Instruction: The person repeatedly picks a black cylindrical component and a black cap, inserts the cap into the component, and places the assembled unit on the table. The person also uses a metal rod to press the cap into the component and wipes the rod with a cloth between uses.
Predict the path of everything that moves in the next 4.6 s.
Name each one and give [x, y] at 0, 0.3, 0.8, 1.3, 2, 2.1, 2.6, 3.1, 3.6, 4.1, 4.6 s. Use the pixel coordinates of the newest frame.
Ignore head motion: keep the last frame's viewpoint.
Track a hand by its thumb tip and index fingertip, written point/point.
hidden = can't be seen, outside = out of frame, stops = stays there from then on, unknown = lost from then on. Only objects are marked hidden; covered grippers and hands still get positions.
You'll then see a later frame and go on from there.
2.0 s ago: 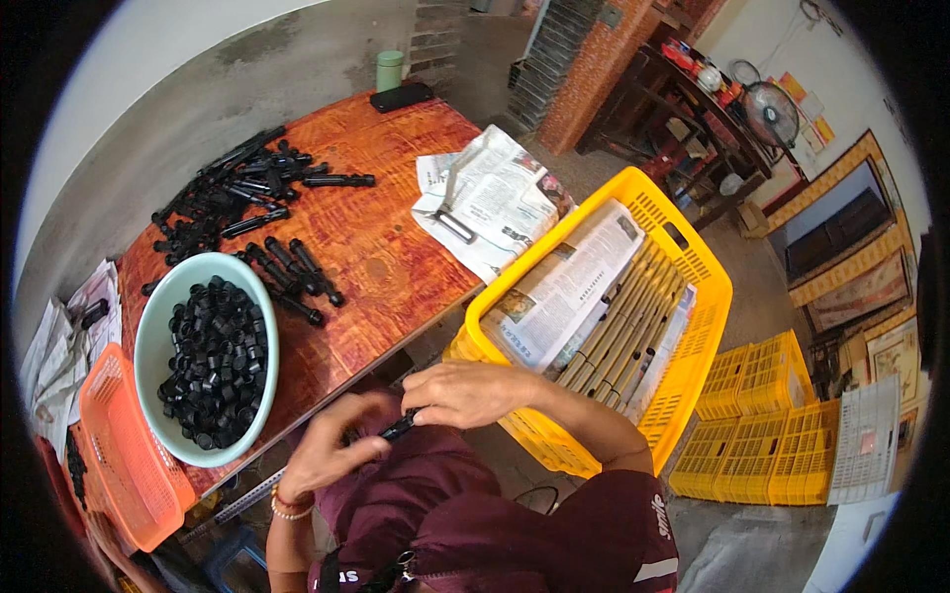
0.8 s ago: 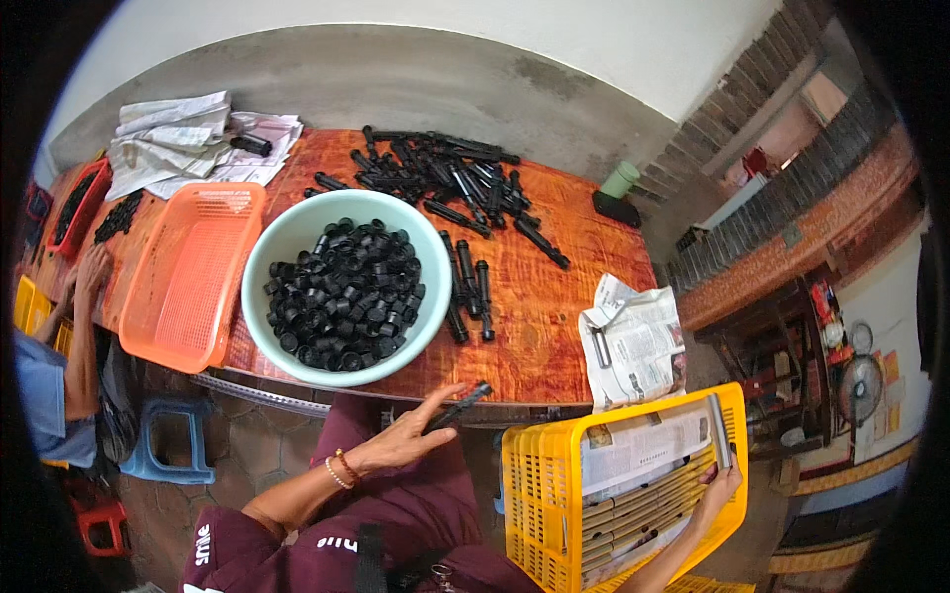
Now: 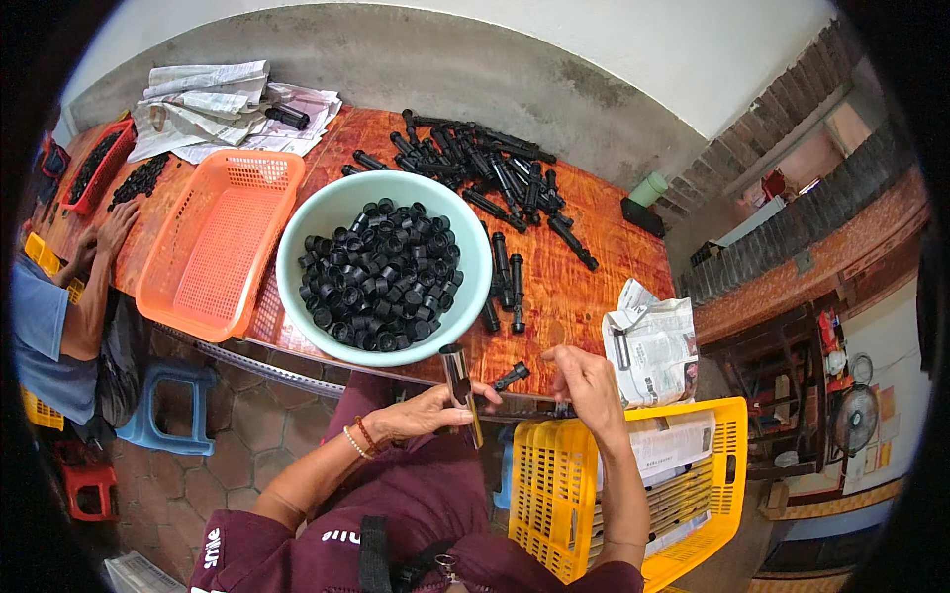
black plastic rod insert: [493, 388] [499, 391] [519, 384] [508, 391] [478, 395] [480, 397] [485, 409] [483, 412] [472, 384] [468, 387] [457, 369]
shiny metal tube: [462, 394] [469, 391] [424, 341] [423, 311] [439, 312] [447, 317] [459, 328] [457, 334] [425, 311] [411, 332] [370, 309]
left hand: [477, 419]/[495, 401] [483, 411]/[491, 409] [430, 341]/[447, 345] [413, 300]/[442, 304] [428, 298]/[458, 305] [438, 307]/[464, 313] [451, 320]/[473, 325] [449, 327]/[473, 332] [413, 302]/[445, 303] [431, 302]/[422, 337] [398, 280]/[386, 317]
right hand: [549, 356]/[536, 362] [508, 379]/[494, 372] [524, 358]/[509, 348] [503, 367]/[491, 356] [479, 394]/[464, 397] [481, 393]/[465, 398] [482, 392]/[469, 398] [484, 398]/[473, 412] [463, 403]/[472, 384] [481, 406]/[493, 400] [502, 430]/[529, 342]

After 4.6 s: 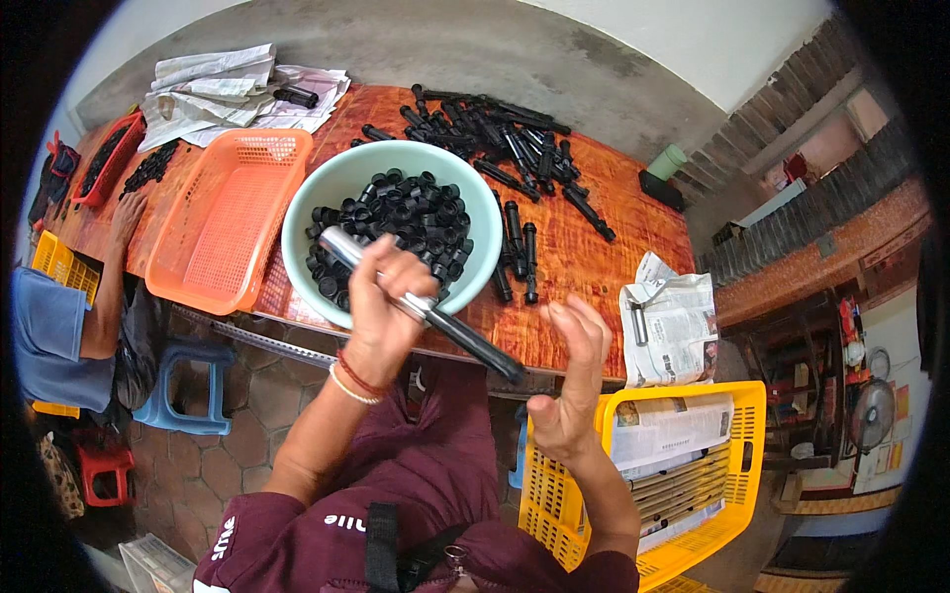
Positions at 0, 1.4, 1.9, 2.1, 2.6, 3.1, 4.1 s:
black plastic rod insert: [463, 337] [510, 371] [502, 377] [500, 378] hidden hidden hidden
shiny metal tube: [374, 274] [467, 310] [463, 318] [461, 320] [480, 310] [520, 316] [524, 325]
left hand: [403, 244]/[390, 282] [494, 291]/[473, 321] [487, 301]/[471, 326] [485, 301]/[469, 329] [516, 322]/[504, 335] [537, 321]/[518, 325] [536, 333]/[533, 306]
right hand: [503, 399]/[536, 306] [497, 379]/[515, 373] [491, 380]/[505, 374] [488, 380]/[502, 377] [494, 376]/[510, 367] [556, 311]/[561, 312] [427, 282]/[433, 264]

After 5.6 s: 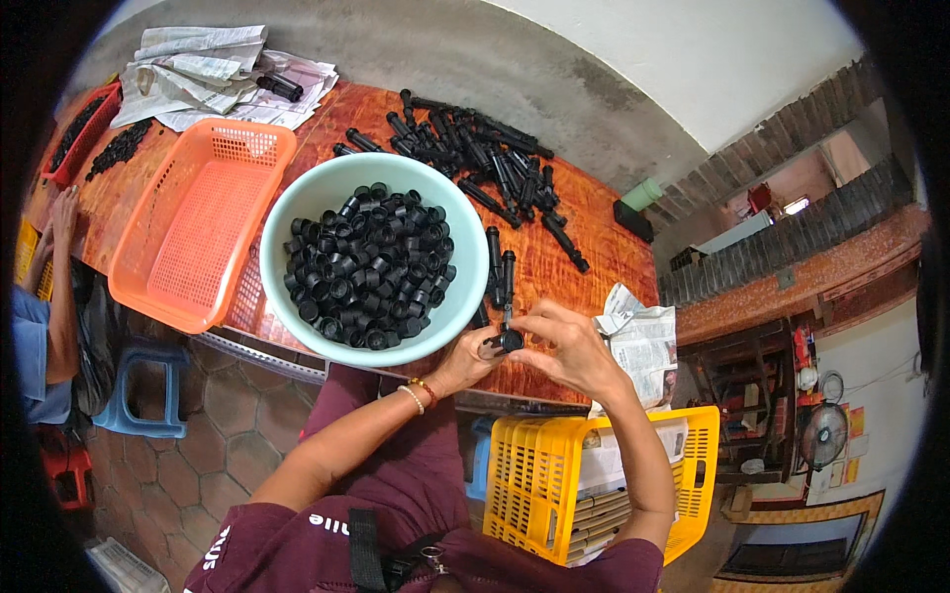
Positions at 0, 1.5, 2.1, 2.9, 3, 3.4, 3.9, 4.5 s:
shiny metal tube: [494, 347] hidden hidden hidden hidden hidden [446, 379] [187, 224]
black plastic cap: [511, 341] hidden hidden hidden hidden hidden [471, 359] [191, 190]
left hand: [509, 354]/[503, 336] [505, 365]/[505, 337] [507, 381]/[512, 341] [508, 374]/[504, 337] [510, 376]/[505, 338] [506, 367]/[504, 346] [455, 409]/[443, 394] [186, 231]/[180, 232]
right hand: [519, 356]/[517, 322] [458, 319]/[479, 334] [456, 315]/[478, 322] [456, 314]/[472, 324] [457, 312]/[471, 323] [459, 307]/[473, 319] [568, 317]/[560, 301] [674, 420]/[674, 419]

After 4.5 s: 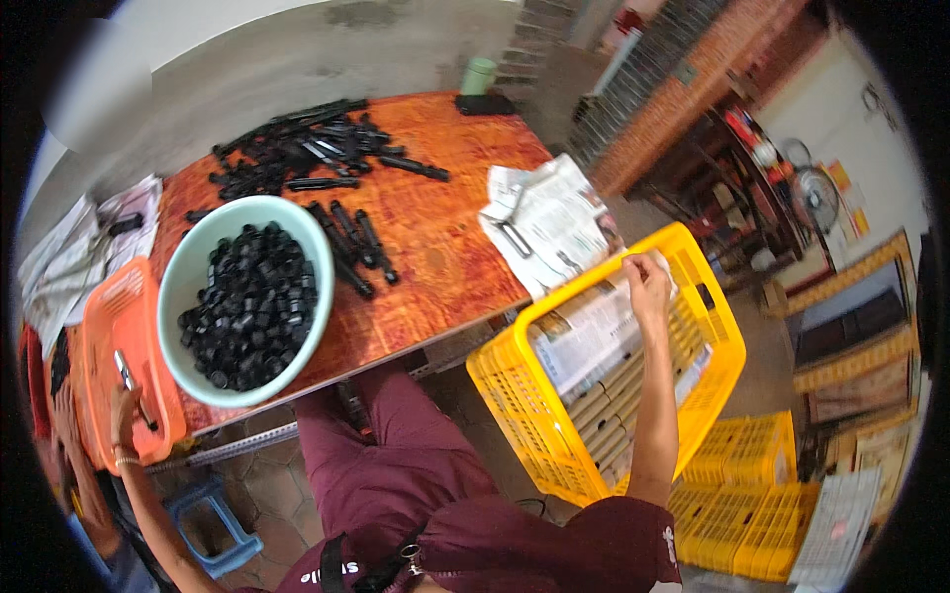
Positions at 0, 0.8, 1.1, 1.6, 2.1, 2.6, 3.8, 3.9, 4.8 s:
shiny metal tube: [129, 381] hidden hidden hidden hidden hidden hidden [148, 391] hidden
shiny metal tube: hidden hidden hidden [492, 314] [376, 362] [369, 377] [367, 355] [337, 329] [344, 316]
black plastic rod insert: [376, 246] [376, 246] [376, 246] [376, 246] [376, 246] [402, 239] [443, 326] [445, 337] [422, 383]
left hand: [134, 386]/[132, 390] [131, 371]/[126, 358] [159, 385]/[159, 370] [410, 374]/[426, 351] [364, 349]/[382, 348] [365, 363]/[379, 364] [386, 340]/[384, 343] [343, 308]/[352, 315] [343, 291]/[352, 305]
right hand: [627, 266]/[628, 264] [622, 358]/[640, 355] [620, 361]/[639, 345] [504, 327]/[517, 282] [441, 284]/[436, 280] [423, 253]/[429, 255] [457, 292]/[432, 296] [451, 305]/[424, 309] [405, 362]/[397, 377]

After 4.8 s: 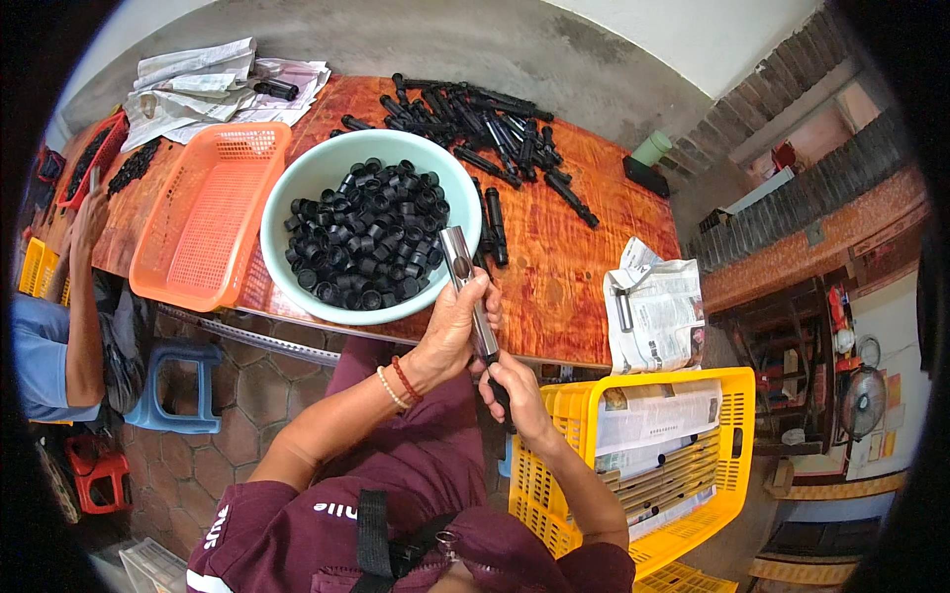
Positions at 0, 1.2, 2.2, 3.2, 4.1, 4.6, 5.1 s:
shiny metal tube: [471, 294] [478, 299] [431, 289] [426, 276] [434, 274] [431, 284] [444, 288]
black plastic rod insert: [499, 388] [505, 368] [485, 354] [496, 347] [491, 350] [478, 354] [496, 361]
left hand: [485, 272]/[482, 288] [495, 284]/[492, 297] [459, 266]/[441, 299] [445, 243]/[432, 281] [455, 248]/[440, 282] [455, 263]/[437, 295] [467, 256]/[448, 290]
right hand: [497, 362]/[479, 371] [498, 363]/[499, 367] [492, 369]/[507, 369] [519, 375]/[527, 297] [479, 363]/[497, 345] [469, 365]/[484, 367] [496, 391]/[534, 293]

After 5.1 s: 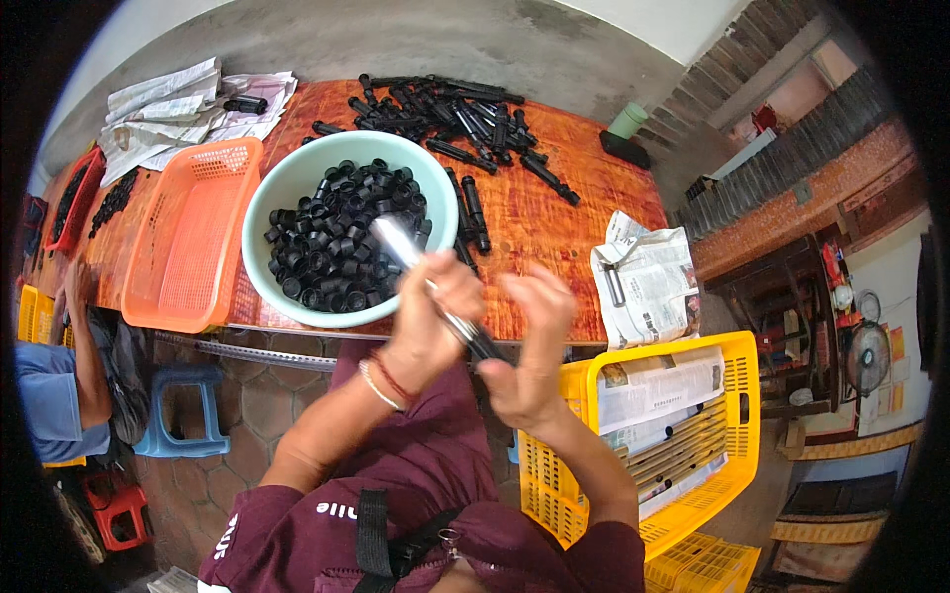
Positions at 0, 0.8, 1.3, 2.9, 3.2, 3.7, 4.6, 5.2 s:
shiny metal tube: [425, 280] [447, 297] [455, 291] [499, 292] [494, 291] [491, 293] [479, 293] [480, 296]
black plastic cap: hidden hidden hidden [496, 257] [495, 276] [492, 275] [489, 277] [487, 282]
left hand: [443, 245]/[429, 281] [468, 272]/[451, 302] [489, 290]/[472, 306] [506, 297]/[497, 287] [508, 294]/[487, 292] [506, 295]/[491, 290] [502, 301]/[497, 281] [497, 299]/[489, 291]
right hand: [481, 378]/[512, 275] [561, 306]/[546, 275] [560, 305]/[545, 300] [495, 268]/[494, 248] [495, 293]/[503, 272] [491, 289]/[496, 257] [488, 290]/[492, 264] [474, 290]/[499, 264]

